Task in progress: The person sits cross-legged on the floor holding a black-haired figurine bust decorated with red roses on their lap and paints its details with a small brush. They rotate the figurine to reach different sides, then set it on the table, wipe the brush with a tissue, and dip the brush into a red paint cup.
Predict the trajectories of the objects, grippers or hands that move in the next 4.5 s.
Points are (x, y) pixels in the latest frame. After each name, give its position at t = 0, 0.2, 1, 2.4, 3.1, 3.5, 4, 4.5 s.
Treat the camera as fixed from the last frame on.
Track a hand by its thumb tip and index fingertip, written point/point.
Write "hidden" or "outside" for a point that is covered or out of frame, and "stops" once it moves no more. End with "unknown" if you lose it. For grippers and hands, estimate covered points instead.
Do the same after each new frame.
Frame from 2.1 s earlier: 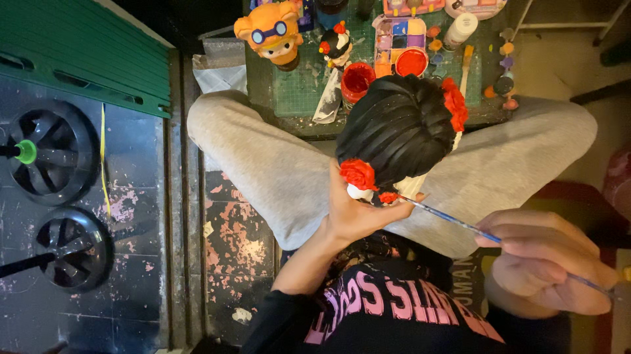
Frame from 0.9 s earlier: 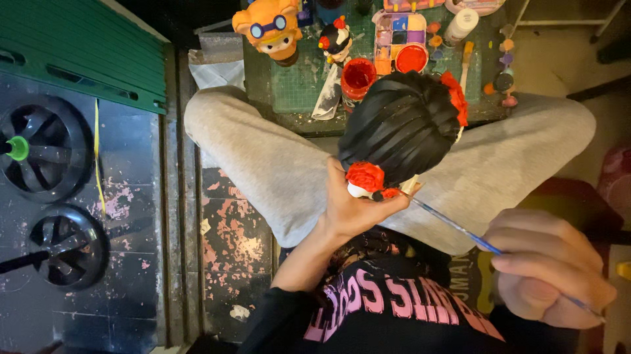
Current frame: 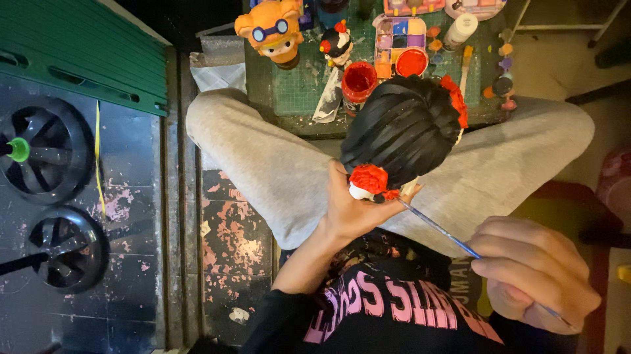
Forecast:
black-haired figurine with red roses: (400, 139) (399, 138) (398, 139) (395, 139) (407, 150) (408, 151) (408, 151) (402, 140)
left hand: (415, 195)/(368, 166) (414, 196)/(367, 165) (413, 196)/(366, 166) (409, 215)/(373, 138) (411, 224)/(389, 141) (411, 226)/(389, 144) (412, 226)/(388, 145) (411, 212)/(377, 164)
right hand: (513, 274)/(488, 249) (506, 262)/(484, 249) (508, 278)/(485, 249) (525, 286)/(496, 251) (495, 269)/(483, 243) (506, 281)/(487, 246) (496, 274)/(482, 243) (477, 270)/(474, 245)

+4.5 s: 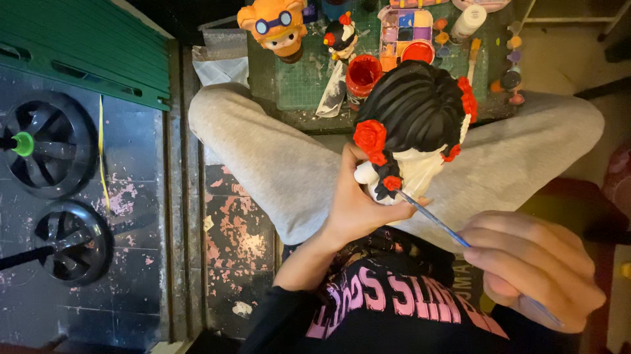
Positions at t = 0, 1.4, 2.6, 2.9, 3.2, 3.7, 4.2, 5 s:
black-haired figurine with red roses: (407, 134) (403, 125) (399, 143) (391, 146) (386, 146) (408, 148) (397, 137) (384, 138)
thin blue-handled paintbrush: (476, 253) (474, 248) (504, 273) (545, 258) (551, 254) (573, 251) (579, 262) (560, 255)
left hand: (416, 207)/(382, 158) (410, 194)/(372, 156) (399, 214)/(388, 143) (385, 215)/(384, 152) (347, 200)/(392, 171) (379, 164)/(357, 152) (376, 165)/(354, 139) (385, 208)/(388, 149)
right hand: (484, 265)/(481, 239) (477, 252)/(480, 233) (556, 324)/(518, 277) (582, 299)/(562, 270) (580, 273)/(584, 258) (601, 269)/outside (612, 284)/(605, 271) (572, 270)/(622, 280)

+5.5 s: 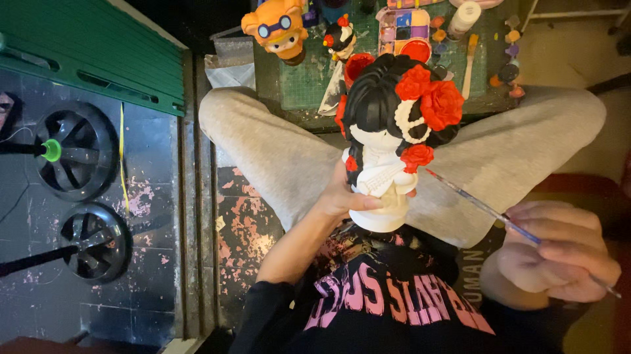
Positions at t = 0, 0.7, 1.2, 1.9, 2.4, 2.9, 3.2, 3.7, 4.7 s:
black-haired figurine with red roses: (389, 138) (383, 141) (387, 145) (388, 147) (390, 146) (388, 140) (389, 128) (384, 123) (373, 117)
thin blue-handled paintbrush: (521, 231) (508, 213) (529, 222) (526, 235) (531, 238) (536, 234) (479, 248) (457, 240) (519, 213)
left hand: (381, 206)/(393, 149) (395, 212)/(391, 163) (397, 218)/(393, 166) (402, 220)/(380, 155) (404, 220)/(381, 154) (405, 212)/(376, 140) (406, 199)/(369, 138) (403, 189)/(361, 155) (366, 167)/(342, 148)
right hand: (570, 275)/(559, 242) (547, 241)/(538, 221) (567, 249)/(558, 229) (561, 265)/(553, 237) (564, 270)/(554, 242) (579, 256)/(564, 233) (512, 278)/(502, 249) (478, 265)/(475, 238) (565, 242)/(552, 221)

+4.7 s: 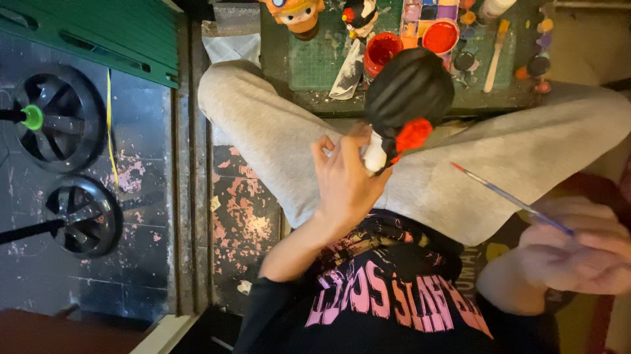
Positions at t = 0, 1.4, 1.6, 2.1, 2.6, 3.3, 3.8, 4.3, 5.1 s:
black-haired figurine with red roses: (402, 108) (421, 146) (419, 149) (417, 150) (415, 151) (418, 136) (380, 117) (386, 115) (390, 145)
thin blue-handled paintbrush: (547, 220) (474, 237) (479, 238) (480, 237) (478, 241) (512, 259) (442, 230) (431, 222) (484, 273)
left hand: (388, 163)/(365, 141) (389, 167)/(390, 148) (386, 171)/(389, 150) (387, 174)/(388, 152) (385, 172)/(384, 155) (371, 162)/(372, 148) (394, 179)/(355, 146) (392, 173)/(353, 144) (378, 180)/(357, 152)
right hand: (597, 256)/(583, 232) (474, 250)/(485, 234) (475, 248)/(488, 233) (473, 243)/(484, 229) (477, 244)/(487, 236) (543, 297)/(539, 267) (473, 249)/(469, 233) (451, 226)/(449, 218) (542, 304)/(510, 276)

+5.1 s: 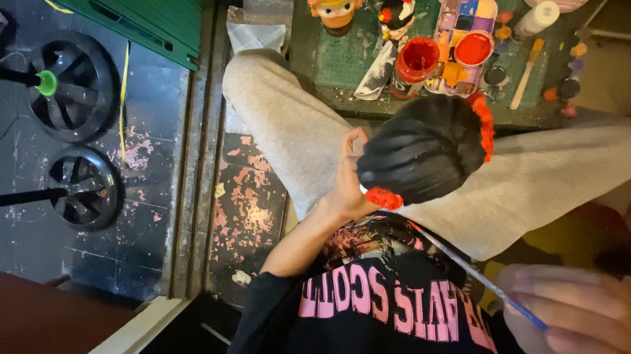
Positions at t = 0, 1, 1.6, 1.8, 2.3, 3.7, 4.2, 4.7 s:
thin blue-handled paintbrush: (498, 292) (487, 294) (483, 297) (479, 293) (479, 298) (486, 299) (482, 298) (486, 296)
left hand: (400, 186)/(385, 155) (397, 183)/(401, 169) (399, 182)/(404, 170) (399, 183)/(405, 169) (399, 184)/(400, 169) (400, 185)/(404, 170) stops
right hand: (557, 331)/(526, 298) (519, 329)/(528, 319) (513, 334)/(521, 321) (485, 313)/(514, 312) (484, 332)/(515, 321) (509, 339)/(520, 324) (491, 328)/(526, 325) (498, 331)/(520, 317)

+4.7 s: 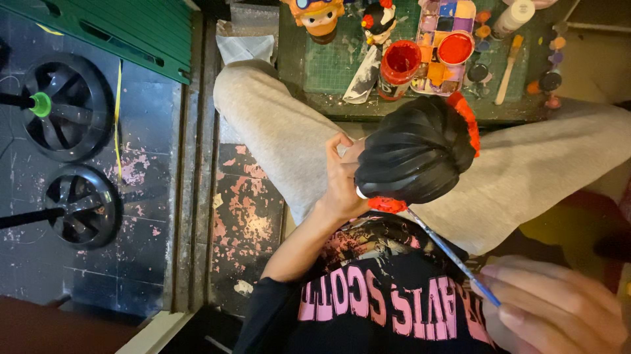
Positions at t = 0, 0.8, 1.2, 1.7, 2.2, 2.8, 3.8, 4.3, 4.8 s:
black-haired figurine with red roses: (412, 153) (402, 139) (403, 140) (406, 141) (410, 139) (391, 118) (396, 156) (391, 169) (394, 148)
thin blue-handled paintbrush: (478, 285) (495, 273) (514, 215) (518, 213) (527, 244) (563, 234) (557, 257) (560, 253) hidden
left hand: (392, 184)/(396, 169) (361, 144)/(354, 141) (362, 143)/(351, 143) (364, 145)/(353, 146) (365, 141)/(355, 144) (401, 186)/(367, 137) (384, 227)/(381, 156) (389, 238)/(384, 162) (379, 186)/(364, 139)
right hand: (492, 319)/(511, 303) (533, 325)/(524, 287) (605, 240)/(567, 220) (600, 227)/(562, 217) (562, 271)/(551, 258) outside/(625, 256) (621, 249)/(593, 252) outside/(621, 257) outside

